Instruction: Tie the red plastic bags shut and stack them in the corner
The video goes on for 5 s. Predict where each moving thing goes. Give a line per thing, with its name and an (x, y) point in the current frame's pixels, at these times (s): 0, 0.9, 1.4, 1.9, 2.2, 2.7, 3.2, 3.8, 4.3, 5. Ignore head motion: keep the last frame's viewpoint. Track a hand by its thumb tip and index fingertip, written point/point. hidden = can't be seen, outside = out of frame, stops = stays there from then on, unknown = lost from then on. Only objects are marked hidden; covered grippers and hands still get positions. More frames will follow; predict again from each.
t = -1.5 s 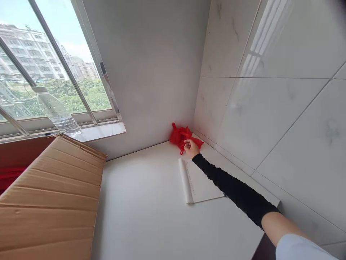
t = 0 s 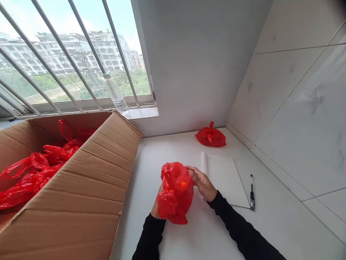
red plastic bag: (176, 193) (182, 201) (184, 205) (183, 197) (185, 197) (184, 193) (177, 183) (177, 178) (178, 178) (174, 174)
left hand: (174, 184)/(176, 178) (179, 184)/(179, 183) (183, 186)/(185, 179) (178, 181)/(180, 181) (180, 185)/(181, 179) (178, 185)/(177, 179) (176, 182)/(171, 172) (178, 184)/(171, 172) (184, 186)/(175, 171) (178, 182)/(168, 171)
right hand: (190, 172)/(185, 168) (185, 183)/(184, 175) (190, 177)/(187, 176) (188, 180)/(186, 171) (188, 180)/(188, 174) (192, 176)/(189, 169) (188, 185)/(186, 175) (191, 179)/(189, 173) (190, 180)/(187, 174) (187, 189)/(186, 181)

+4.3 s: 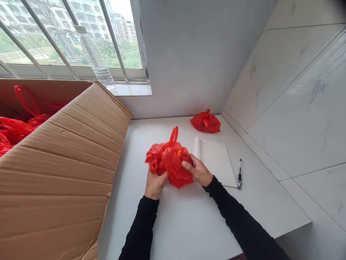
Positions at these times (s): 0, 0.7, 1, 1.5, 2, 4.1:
red plastic bag: (170, 162) (165, 158) (162, 171) (184, 197) (174, 227) hidden
red plastic bag: (205, 123) (205, 123) (205, 123) (205, 123) (205, 123) (200, 111)
left hand: (176, 170)/(167, 155) (170, 166)/(159, 155) (148, 167)/(155, 172) (153, 186)/(155, 206) (170, 184)/(170, 192) (167, 170)/(172, 166)
right hand: (183, 164)/(179, 158) (179, 172)/(178, 165) (177, 176)/(178, 178) (188, 162)/(182, 161) (177, 201)/(170, 203) (203, 108)/(203, 110)

